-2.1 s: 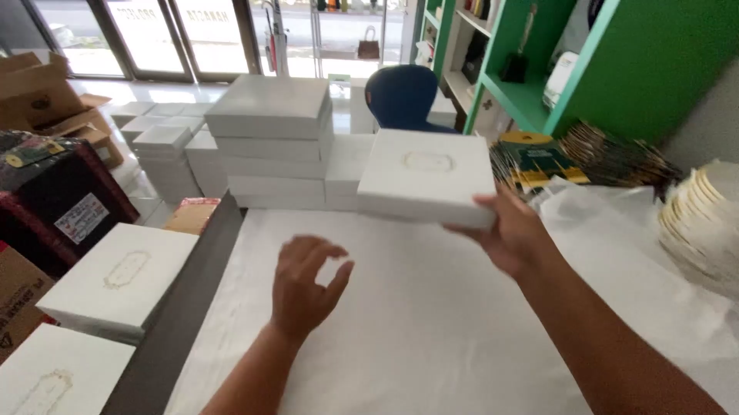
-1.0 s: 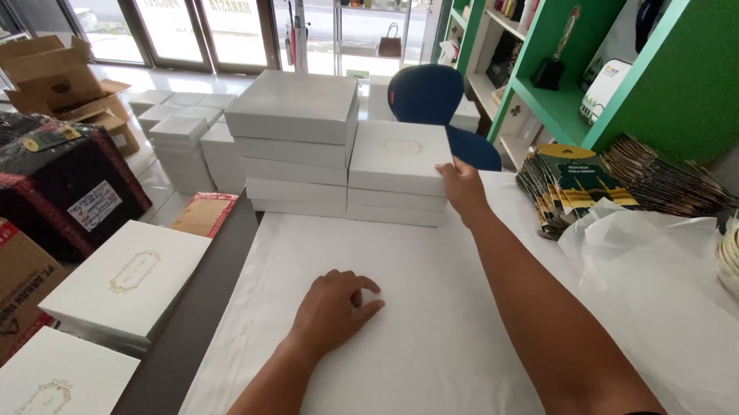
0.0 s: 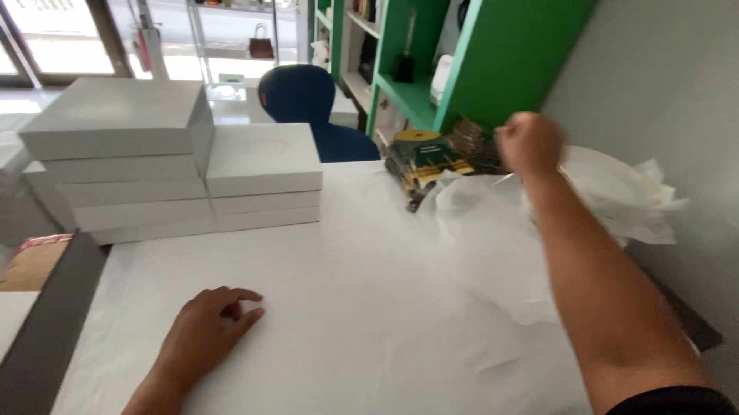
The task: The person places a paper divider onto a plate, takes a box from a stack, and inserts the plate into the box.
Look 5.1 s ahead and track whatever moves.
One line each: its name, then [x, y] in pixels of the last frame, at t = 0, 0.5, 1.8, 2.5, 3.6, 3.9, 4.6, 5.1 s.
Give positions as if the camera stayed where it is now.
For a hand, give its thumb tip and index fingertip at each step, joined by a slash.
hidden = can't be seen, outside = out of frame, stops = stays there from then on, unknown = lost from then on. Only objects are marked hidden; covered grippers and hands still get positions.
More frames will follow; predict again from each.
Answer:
white plate with yellow rim: hidden hidden [516, 138] [300, 397] [288, 358] [343, 262] [368, 242] [345, 246]
white plate with yellow rim: hidden hidden [506, 146] [315, 386] [305, 376] stops
translucent white paper divider: hidden hidden hidden hidden hidden [314, 372] [308, 358] [300, 361]
left hand: [257, 312]/[260, 307] [251, 309]/[258, 307] [251, 308]/[258, 303] [273, 342]/[214, 349] [257, 328]/[236, 350] [268, 307]/[241, 277] [254, 306]/[255, 315] [256, 301]/[256, 314]
right hand: [500, 128]/[509, 134] [564, 163]/[570, 163] [539, 201]/[536, 206] outside [331, 278]/[344, 297] [385, 227]/[376, 239] [416, 243]/[415, 234] [356, 267]/[379, 224]

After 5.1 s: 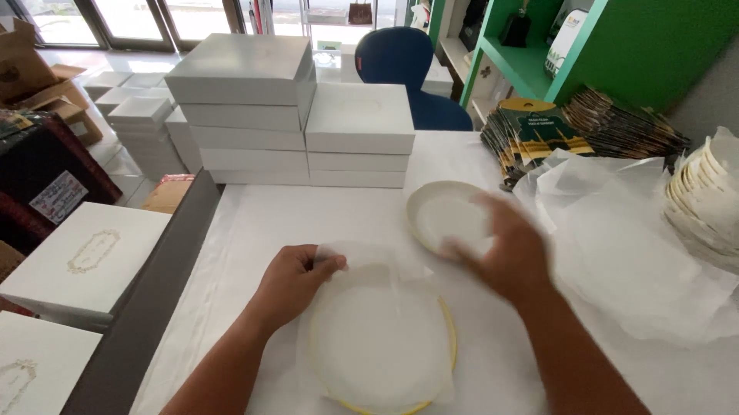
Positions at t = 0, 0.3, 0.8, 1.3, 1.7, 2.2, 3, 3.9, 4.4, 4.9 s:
white plate with yellow rim: [453, 219] [453, 219] [453, 219] [453, 219] [453, 219] [453, 219] [425, 238] [382, 326] [385, 328] [400, 315]
white plate with yellow rim: [382, 340] [382, 340] [382, 340] [382, 340] [382, 340] [382, 340] [382, 340] [382, 340] [385, 337] [401, 322]
translucent white paper divider: [376, 325] [384, 306] [387, 243] [388, 342] [387, 339] [388, 339] [386, 341] [383, 337] [390, 342] [404, 328]
left hand: [342, 260]/[340, 271] [317, 238]/[329, 246] [329, 294]/[334, 286] [322, 326]/[313, 326] [348, 343]/[331, 310] [327, 261]/[319, 255] [321, 275]/[324, 273] [327, 276]/[329, 271] [330, 309]/[320, 323] [346, 288]/[332, 308]
right hand: [446, 244]/[476, 202] [450, 236]/[435, 232] [470, 285]/[448, 276] [452, 303]/[456, 309] [426, 321]/[440, 307] [490, 211]/[515, 208] [484, 228]/[477, 216] [438, 288]/[427, 272] [426, 297]/[418, 287] [444, 292]/[431, 272]

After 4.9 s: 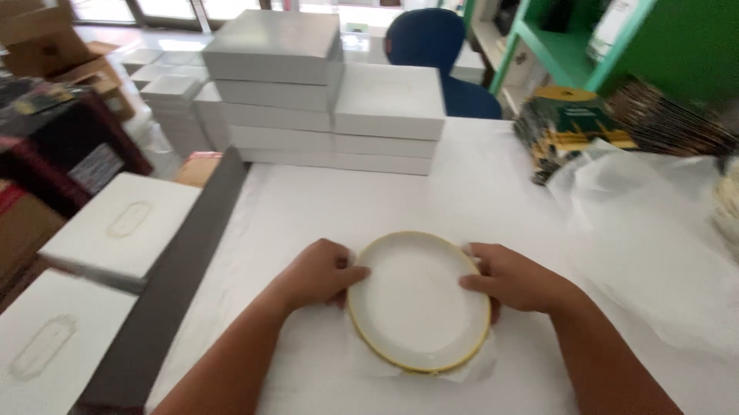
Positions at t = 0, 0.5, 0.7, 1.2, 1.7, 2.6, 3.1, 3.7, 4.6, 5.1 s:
white box with gold emblem: [125, 224] [125, 224] [125, 224] [136, 228] [58, 169] [439, 194] [432, 212] [423, 222] [433, 217] [431, 207]
white plate with yellow rim: [419, 300] [435, 293] [441, 286] [445, 282] [432, 291] [426, 306] stops
white plate with yellow rim: [419, 307] [432, 301] [438, 294] [443, 288] [430, 297] [425, 311] stops
left hand: [365, 270]/[350, 288] [274, 194]/[268, 216] [115, 193]/[99, 184] [91, 225]/[76, 241] outside [392, 209]/[389, 156] [403, 238]/[366, 185] [425, 266]/[397, 208] [384, 202]/[390, 207] [381, 184]/[390, 204]
right hand: [463, 281]/[451, 260] [458, 260]/[464, 280] [463, 257]/[454, 271] [468, 258]/[462, 266] [470, 233]/[468, 272] [457, 221]/[483, 187] [475, 225]/[485, 199] [451, 254]/[444, 226] [479, 224]/[476, 216] [452, 225]/[506, 184]

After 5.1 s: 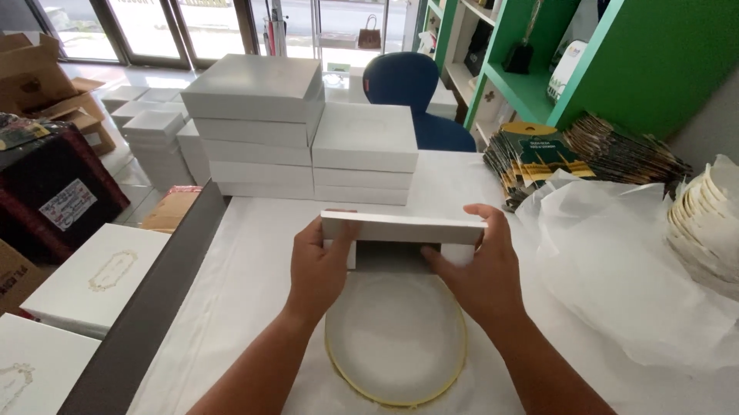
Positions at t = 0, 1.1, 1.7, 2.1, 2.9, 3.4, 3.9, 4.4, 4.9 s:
white box with gold emblem: [400, 236] [405, 231] [426, 228] [433, 232] [403, 197] [409, 228] [409, 224] [417, 232] [424, 244]
white plate with yellow rim: [395, 337] [395, 337] [395, 337] [395, 337] [385, 317] [381, 304] [462, 326] [482, 289] [494, 271]
white plate with yellow rim: [395, 341] [395, 341] [395, 341] [395, 341] [385, 322] [380, 309] [462, 332] [482, 295] hidden
left hand: [351, 215]/[362, 234] [379, 249]/[342, 212] [328, 223]/[344, 212] [355, 252]/[360, 266] [346, 240]/[359, 202] [349, 267]/[378, 246] [360, 267]/[376, 246] [384, 292]/[393, 280] [427, 324]/[442, 293]
right hand: [422, 253]/[470, 212] [472, 231]/[465, 226] [505, 223]/[486, 221] [501, 221]/[486, 212] [429, 286]/[423, 269] [426, 288]/[413, 284] [505, 262]/[493, 261] [515, 243]/[521, 239] [492, 230]/[486, 242]

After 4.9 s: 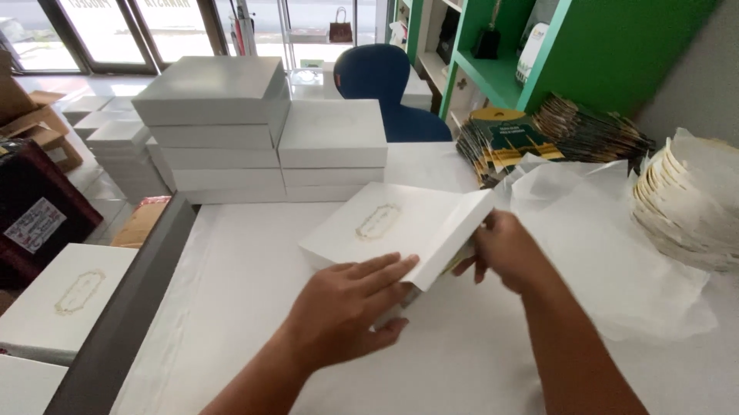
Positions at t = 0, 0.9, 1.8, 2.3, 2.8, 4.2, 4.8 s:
white box with gold emblem: [393, 236] [392, 228] [385, 232] [384, 234] [384, 238] [367, 248] [382, 246]
white plate with yellow rim: [460, 258] hidden [375, 207] [375, 210] [378, 224] hidden hidden
white plate with yellow rim: hidden hidden [376, 214] [375, 220] [378, 238] hidden hidden
left hand: [401, 317]/[412, 285] [368, 263]/[383, 250] [353, 258]/[324, 216] [348, 255]/[291, 197] [312, 241]/[322, 229] [349, 266]/[343, 244] [349, 246]/[345, 245]
right hand: [462, 218]/[458, 230] [475, 207]/[444, 219] [412, 253]/[438, 224] [407, 243]/[496, 185] [437, 236]/[515, 184] [399, 244]/[398, 245] [430, 241]/[440, 249]

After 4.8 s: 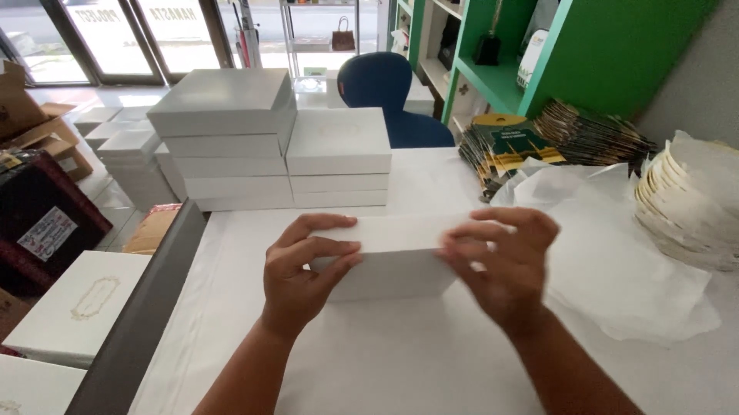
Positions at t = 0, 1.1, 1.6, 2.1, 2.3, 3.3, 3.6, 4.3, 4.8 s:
white box with gold emblem: [393, 251] [417, 258] [355, 111] [329, 112] stops
white tissue paper sheet: [707, 168] [707, 168] [707, 168] [707, 168] [707, 168] [707, 168] [707, 168] outside outside
left hand: [361, 252]/[356, 251] [385, 351]/[373, 299] [338, 291]/[338, 250] [331, 287]/[321, 228] [332, 286]/[323, 230] [337, 290]/[332, 238] [332, 289]/[330, 243] [326, 280]/[326, 240] [325, 282]/[328, 246]
right hand: [439, 246]/[449, 253] [495, 295]/[472, 285] [402, 112]/[405, 112] [380, 113]/[376, 122] [388, 113]/[391, 123] [403, 112]/[410, 102] [656, 127]/[681, 136] [679, 166]/[698, 174] [674, 177]/[659, 182]

